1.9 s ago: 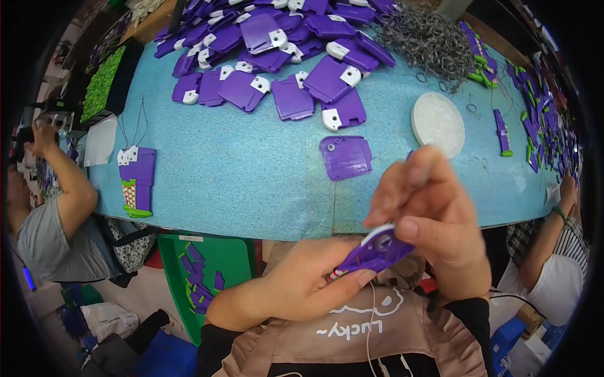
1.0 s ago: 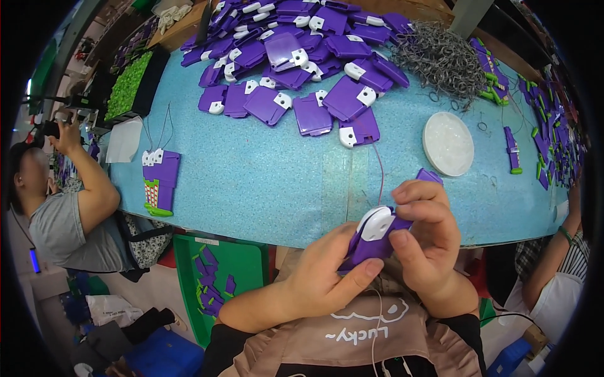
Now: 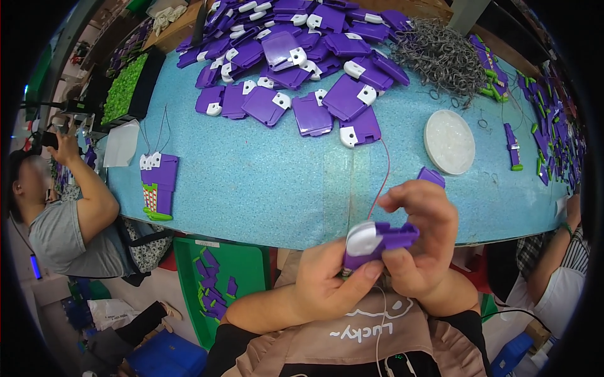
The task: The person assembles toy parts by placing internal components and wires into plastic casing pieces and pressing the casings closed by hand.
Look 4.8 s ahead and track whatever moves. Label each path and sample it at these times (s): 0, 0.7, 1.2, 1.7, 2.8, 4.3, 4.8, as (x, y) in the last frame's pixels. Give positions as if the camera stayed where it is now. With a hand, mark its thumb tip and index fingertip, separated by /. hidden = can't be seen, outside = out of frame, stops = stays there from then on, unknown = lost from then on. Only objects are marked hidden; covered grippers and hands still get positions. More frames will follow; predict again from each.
purple casing half with wired green-tipped insert: (376, 239) (354, 255) (346, 254) (212, 193) (170, 181) stops
purple casing cover with white corner: (379, 244) (354, 263) (346, 247) (210, 183) (172, 167) stops
purple casing half with white corner: (266, 105) (266, 105) (266, 105) (266, 105) (258, 149) (378, 249) (325, 241)
purple casing cover with white corner: hidden hidden hidden hidden hidden (366, 243) (347, 198)
left hand: (375, 265)/(375, 241) (346, 272)/(348, 241) (323, 246)/(344, 220) (207, 180)/(201, 179) (260, 166)/(243, 128) (370, 274)/(362, 214) (323, 252)/(295, 184)
right hand: (386, 239)/(404, 210) (358, 277)/(373, 250) (357, 284)/(373, 208) (416, 307)/(406, 295) (459, 225)/(455, 212) (411, 292)/(407, 269) (441, 169)/(457, 142)

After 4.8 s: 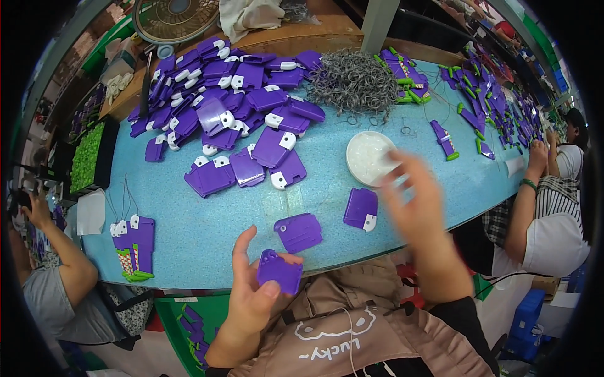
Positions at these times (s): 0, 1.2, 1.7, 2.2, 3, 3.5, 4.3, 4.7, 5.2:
purple casing half with white corner: (278, 272) (301, 245) (286, 245) (315, 273) (345, 279) (349, 278) (348, 281) stops
purple and green insert with wires: (444, 139) (343, 277) (341, 283) (345, 316) (340, 306) (347, 310) (350, 315) stops
left hand: (283, 283)/(250, 229) (304, 255)/(319, 242) (298, 261)/(304, 241) (324, 300)/(338, 282) (353, 305)/(353, 290) (354, 308)/(355, 291) (352, 310)/(357, 286) (354, 309)/(356, 287) (352, 308)/(354, 280)
right hand: (379, 186)/(390, 158) (157, 328)/(141, 292) (153, 327)/(141, 285) (436, 300)/(442, 255) (364, 271)/(376, 263) (363, 268)/(376, 263) (363, 268)/(370, 259) (366, 269)/(370, 252) (362, 273)/(374, 272)

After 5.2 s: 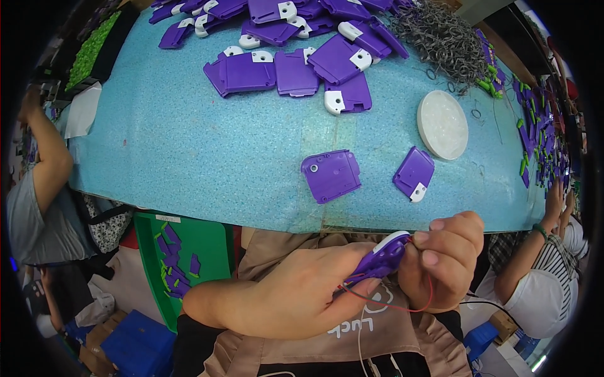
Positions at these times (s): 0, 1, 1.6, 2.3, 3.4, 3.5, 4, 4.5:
purple casing half with white corner: (383, 256) (378, 284) (370, 231) (322, 207) (364, 211) (361, 222) (360, 245) (277, 194)
purple and green insert with wires: (346, 285) (326, 308) (332, 258) (303, 254) (333, 245) (331, 249) (331, 265) (271, 243)
left hand: (373, 288)/(386, 254) (354, 322)/(375, 310) (359, 265)/(361, 234) (326, 240)/(334, 217) (361, 243)/(365, 228) (358, 248)/(362, 234) (355, 268)/(361, 252) (292, 232)/(293, 202)
right hand: (396, 248)/(423, 256) (406, 204)/(399, 180) (356, 242)/(371, 213) (493, 143)/(490, 142) (412, 220)/(422, 220) (400, 225)/(412, 225) (373, 221)/(381, 201) (345, 215)/(334, 166)

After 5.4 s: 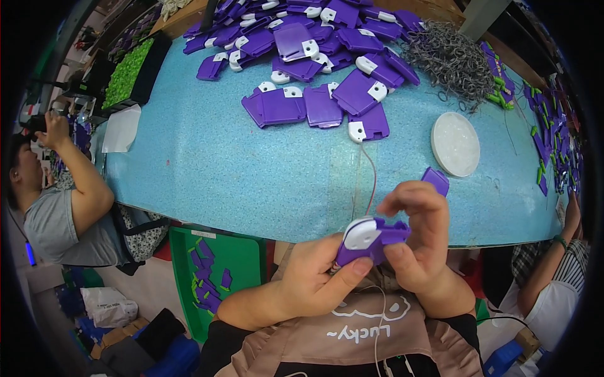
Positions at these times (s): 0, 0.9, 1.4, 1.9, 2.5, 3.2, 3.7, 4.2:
purple casing half with white corner: (370, 238) (362, 277) (378, 273) (193, 165) (193, 165) (173, 158) (160, 154) (151, 160)
purple casing cover with white corner: (372, 243) (362, 281) (378, 276) (193, 165) (193, 165) (173, 158) (160, 154) (151, 160)
purple and green insert with wires: (340, 268) (366, 357) (376, 364) (153, 193) stops
pile of purple and white casings: (304, 40) (304, 40) (304, 40) (304, 40) (294, 35) (312, 51) (320, 61) (320, 61)
purple casing half with white corner: (323, 106) (323, 106) (323, 106) (323, 106) (323, 106) (323, 106) (335, 183) (354, 223)
purple casing cover with white corner: hidden hidden hidden hidden hidden hidden (336, 179) (353, 216)
left hand: (365, 271)/(363, 241) (340, 283)/(366, 256) (337, 259)/(368, 238) (190, 106)/(174, 105) (181, 35)/(180, 47) (252, 40)/(241, 35) (174, 157)/(163, 138) (364, 258)/(337, 193)
right hand: (382, 245)/(395, 221) (358, 316)/(386, 258) (370, 354)/(429, 227) (332, 131)/(329, 76) (240, 19)/outside (309, 45)/(318, 11) (339, 246)/(340, 202) (373, 240)/(369, 213)

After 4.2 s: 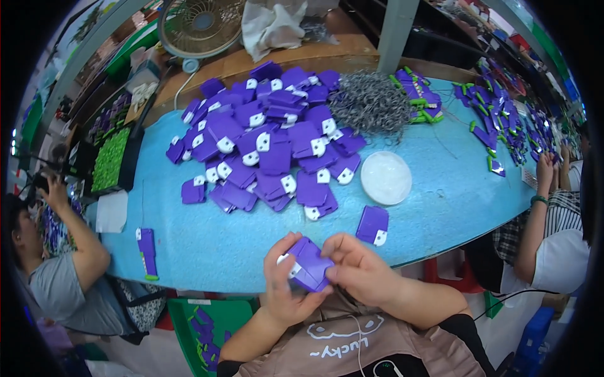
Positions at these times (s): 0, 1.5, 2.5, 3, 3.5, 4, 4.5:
purple casing half with white corner: (308, 266) (284, 240) (331, 243) (365, 329) (349, 287) (350, 287) (344, 284)
purple casing cover with white corner: (308, 261) hidden (275, 228) stops
bunch of purple and green inserts: (419, 97) (435, 146) (427, 146) stops
purple and green insert with wires: hidden hidden (393, 271) (328, 363) (332, 310) stops
left hand: (328, 291)/(288, 246) (285, 260)/(247, 219) (340, 277)/(346, 249) (359, 350)/(376, 346) (354, 309)/(357, 294) (355, 309)/(357, 289) (349, 308)/(352, 284)
right hand: (328, 275)/(320, 256) (427, 137)/(430, 118) (382, 287)/(386, 275) (344, 312)/(328, 300) (359, 273)/(364, 264) (362, 277)/(367, 271) (360, 278)/(365, 267)

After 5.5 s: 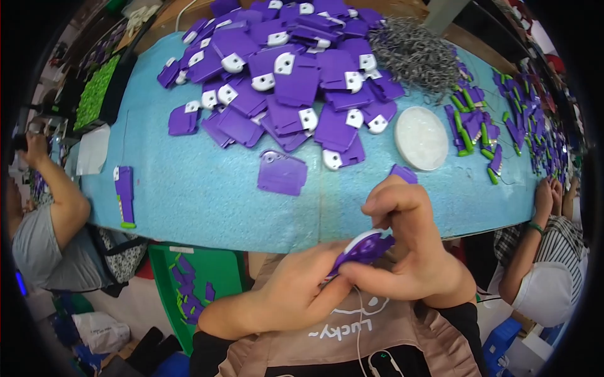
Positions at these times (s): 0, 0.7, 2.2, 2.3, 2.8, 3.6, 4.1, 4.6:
purple casing half with white corner: (365, 250) (302, 226) (354, 270) (296, 246) (311, 216) (341, 259) (332, 247) (238, 202)
purple casing cover with white corner: (282, 173) (282, 173) (282, 173) (282, 173) (349, 249) (341, 267) (332, 248) (239, 202)
purple and green insert with wires: (331, 274) (299, 269) (321, 285) (274, 272) (298, 247) (328, 275) (351, 295) (258, 245)
left hand: (351, 281)/(362, 247) (309, 250)/(310, 230) (343, 293)/(356, 270) (301, 275)/(305, 246) (307, 249)/(311, 206) (338, 279)/(342, 257) (301, 241)/(325, 214) (227, 197)/(231, 189)
right hand: (355, 267)/(365, 203) (458, 118)/(464, 123) (383, 235)/(355, 202) (334, 206)/(311, 173) (357, 252)/(349, 225) (341, 287)/(356, 260) (337, 299)/(355, 195) (336, 240)/(358, 164)

